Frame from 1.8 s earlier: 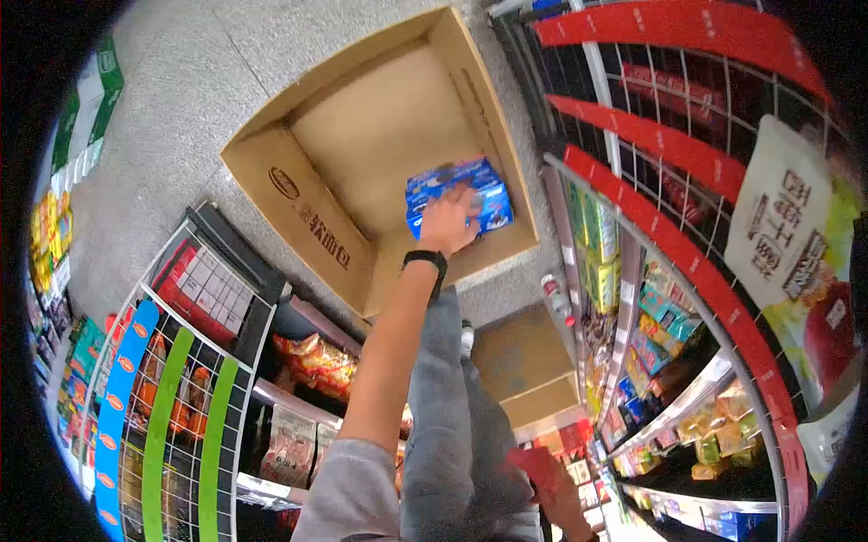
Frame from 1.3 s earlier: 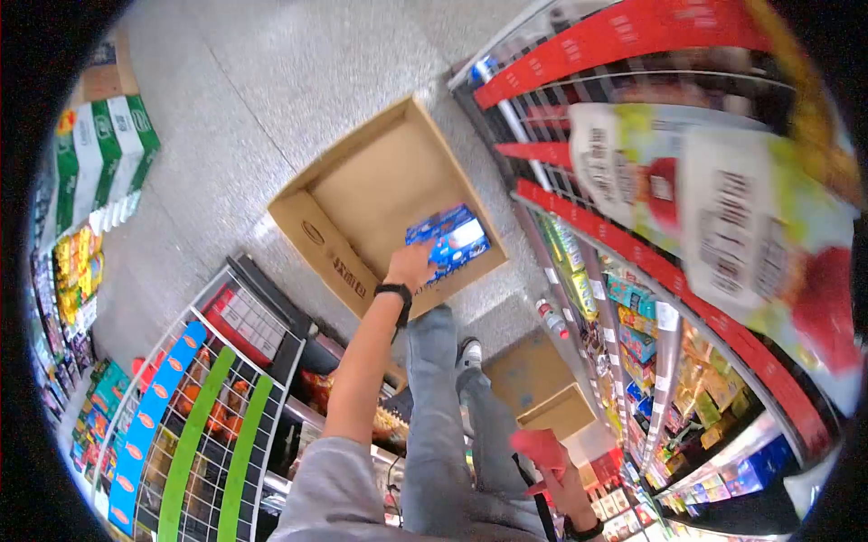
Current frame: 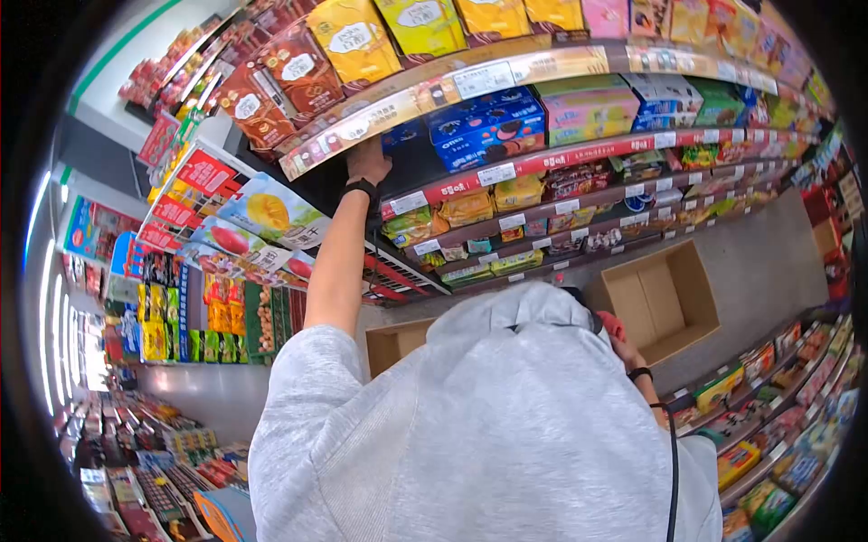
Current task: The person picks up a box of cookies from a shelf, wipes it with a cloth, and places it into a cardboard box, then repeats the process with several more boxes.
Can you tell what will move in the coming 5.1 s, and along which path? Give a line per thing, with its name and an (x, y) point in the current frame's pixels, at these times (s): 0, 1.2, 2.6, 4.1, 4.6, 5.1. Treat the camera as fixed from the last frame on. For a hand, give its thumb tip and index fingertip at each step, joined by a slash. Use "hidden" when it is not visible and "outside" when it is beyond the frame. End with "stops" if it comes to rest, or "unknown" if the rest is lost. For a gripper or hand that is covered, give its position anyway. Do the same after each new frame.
red cleaning cloth: (610, 327) (606, 354) (528, 169) hidden (498, 271) (460, 282)
blue Oreo cookie box: (403, 138) hidden (478, 216) (459, 232) (472, 294) (430, 297)
left hand: (387, 157)/(378, 128) (385, 156)/(377, 144) (496, 244)/(423, 186) unknown
right hand: (609, 334)/(605, 340) (598, 356)/(599, 345) (521, 216)/(484, 175) (489, 286)/(479, 276) (510, 301)/(497, 293) unknown

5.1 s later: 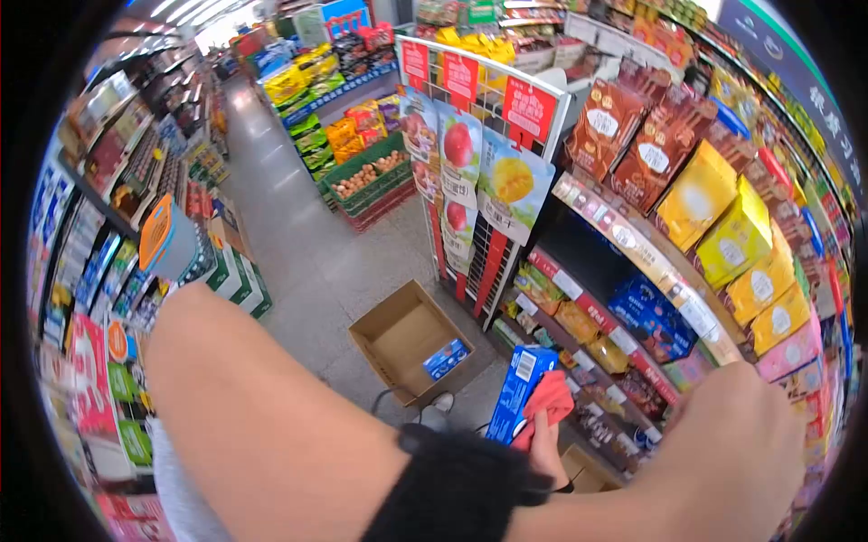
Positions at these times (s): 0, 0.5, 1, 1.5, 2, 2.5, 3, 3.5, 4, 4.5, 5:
red cleaning cloth: (548, 381) (529, 361) (503, 335) (512, 336) (540, 322) (553, 330) (555, 361) (538, 372) (541, 340) (543, 465) (518, 469)
blue Oreo cookie box: (524, 367) (508, 342) (489, 311) (515, 291) (549, 269) (530, 309) (534, 316) (529, 317) (509, 356) (435, 365) (449, 353)

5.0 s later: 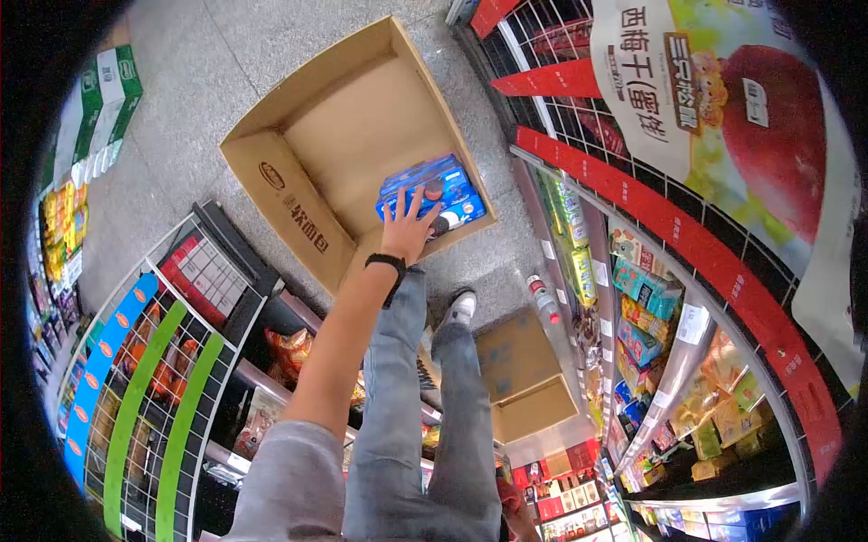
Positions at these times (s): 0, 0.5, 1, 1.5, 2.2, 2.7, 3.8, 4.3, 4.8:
red cleaning cloth: (505, 488) (555, 468) (586, 505) (545, 462) (602, 521) hidden hidden hidden hidden
left hand: (430, 230)/(436, 206) (455, 282)/(444, 280) unknown
right hand: (498, 495)/(504, 484) (549, 480)/(559, 462) (579, 514)/(589, 497) (541, 464)/(548, 447) (592, 527)/(614, 515) unknown

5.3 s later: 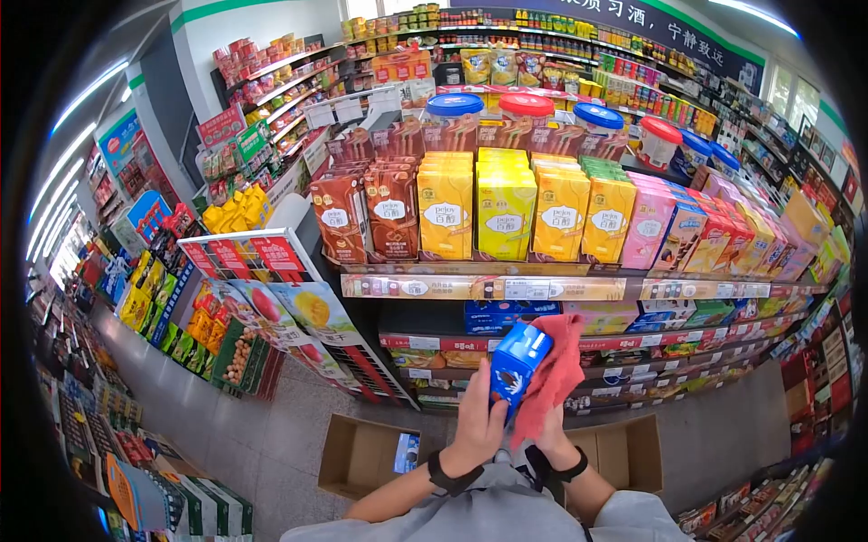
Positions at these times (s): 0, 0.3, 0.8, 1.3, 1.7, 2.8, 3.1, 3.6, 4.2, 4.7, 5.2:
red cleaning cloth: (553, 373) (498, 420) (498, 420) (508, 419) (533, 393) (469, 392) (489, 404) (501, 387) (477, 402) (473, 391) (427, 441)
blue Oreo cookie box: (517, 367) (487, 354) (488, 356) (490, 374) (495, 398) (459, 417) (454, 425) (470, 407) (443, 391) (437, 399) (349, 393)
left hand: (506, 402)/(478, 356) (493, 391)/(454, 343) (484, 396)/(450, 347) (496, 409)/(473, 387) (500, 423)/(494, 407) (469, 430)/(450, 427) (479, 432)/(466, 418) (488, 427)/(465, 395) (457, 409)/(417, 372) (446, 418)/(417, 389) (352, 410)/(325, 376)
right hand: (534, 395)/(535, 349) (485, 429)/(487, 393) (488, 416)/(486, 389) (491, 418)/(493, 389) (486, 422)/(497, 368) (453, 442)/(447, 395) (470, 425)/(453, 378) (493, 409)/(495, 378) (478, 420)/(467, 403) (464, 420)/(452, 409) (411, 456)/(409, 440)

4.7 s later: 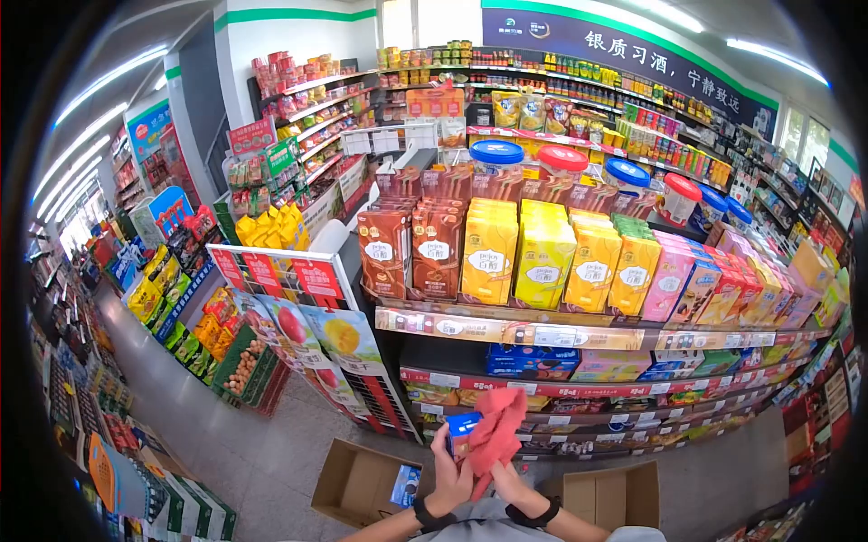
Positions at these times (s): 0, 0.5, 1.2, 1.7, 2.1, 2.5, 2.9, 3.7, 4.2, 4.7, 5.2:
red cleaning cloth: (496, 428) (447, 473) (382, 491) (410, 500) (415, 504) (477, 507) (465, 477) (393, 483) (400, 459) (383, 460) (387, 462)
blue Oreo cookie box: (464, 434) (383, 423) (325, 470) (350, 463) (375, 448) (419, 487) (418, 479) (352, 433) (360, 419) (367, 428) (365, 428)
left hand: (471, 452)/(446, 423) (385, 439)/(358, 404) (341, 497)/(303, 465) (363, 484)/(322, 442) (366, 480)/(364, 429) (402, 512)/(394, 453) (412, 496)/(398, 441) (347, 441)/(347, 405) (375, 457)/(341, 414) (370, 459)/(343, 428) (368, 458)/(344, 427)
right hand: (486, 456)/(474, 444) (430, 487)/(428, 471) (356, 497)/(356, 454) (392, 513)/(388, 481) (392, 525)/(387, 493) (415, 503)/(438, 446) (403, 491)/(445, 426) (375, 495)/(388, 447) (387, 473)/(395, 436) (360, 481)/(356, 440) (368, 484)/(373, 434)

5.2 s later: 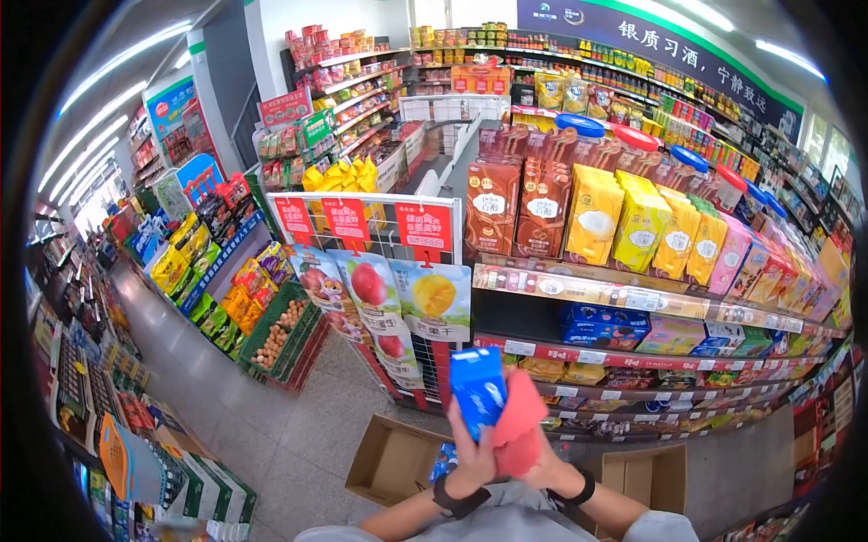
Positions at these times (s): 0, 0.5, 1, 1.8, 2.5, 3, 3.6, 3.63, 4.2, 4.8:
red cleaning cloth: (519, 424) (541, 426) (535, 433) (584, 414) (539, 438) (560, 409) (568, 417) (560, 427) (564, 429) (557, 447)
blue Oreo cookie box: (479, 392) (509, 393) (497, 403) (546, 412) (514, 378) (526, 388) (541, 397) (538, 393) (536, 403) (534, 418)
left hand: (484, 425)/(451, 393) (507, 429)/(472, 392) (506, 435)/(472, 400) (539, 445)/(515, 402) (511, 403)/(493, 368) (534, 427)/(498, 376) (535, 430)/(512, 382) (533, 428)/(508, 380) (536, 437)/(506, 391) (534, 450)/(503, 405)
right hand: (496, 452)/(501, 394) (508, 432)/(522, 370) (505, 434)/(514, 385) (542, 428)/(563, 371) (520, 440)/(535, 396) (526, 414)/(546, 368) (549, 409)/(552, 370) (545, 413)/(545, 377) (531, 420)/(549, 378) (529, 426)/(525, 394)

